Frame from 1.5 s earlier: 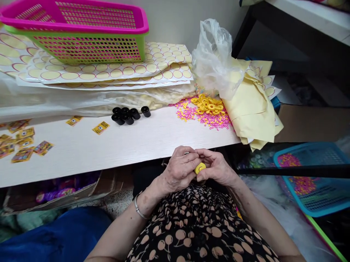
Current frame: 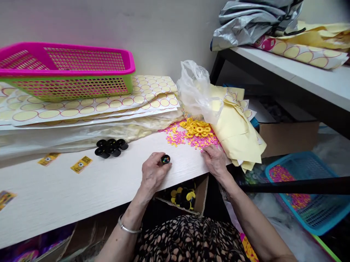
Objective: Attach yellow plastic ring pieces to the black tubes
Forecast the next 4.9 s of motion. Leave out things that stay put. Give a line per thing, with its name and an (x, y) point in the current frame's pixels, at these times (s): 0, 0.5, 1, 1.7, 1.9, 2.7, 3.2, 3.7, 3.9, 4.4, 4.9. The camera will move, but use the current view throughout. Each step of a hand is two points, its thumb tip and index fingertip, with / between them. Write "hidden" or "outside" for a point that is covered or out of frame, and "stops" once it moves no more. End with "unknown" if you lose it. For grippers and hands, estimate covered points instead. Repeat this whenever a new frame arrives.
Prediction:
yellow plastic ring piece: hidden hidden hidden hidden hidden hidden (184, 158) (181, 153) (169, 163) (173, 162) (172, 165)
left hand: (169, 163)/(168, 156) (175, 163)/(171, 155) (174, 165)/(172, 155) (172, 169)/(174, 168) (173, 169)/(175, 165) (173, 168)/(173, 156) (175, 168)/(174, 157) (176, 168)/(172, 154) (174, 169)/(170, 152) (169, 157)/(173, 161) (171, 158)/(173, 162)
right hand: (205, 152)/(202, 153) (194, 158)/(193, 162) (194, 158)/(193, 160) (174, 162)/(170, 166) (173, 162)/(169, 167) (189, 136)/(188, 139) (188, 153)/(189, 157) (180, 158)/(179, 152) (171, 166)/(169, 163) (169, 165)/(169, 166) (171, 156)/(170, 161)

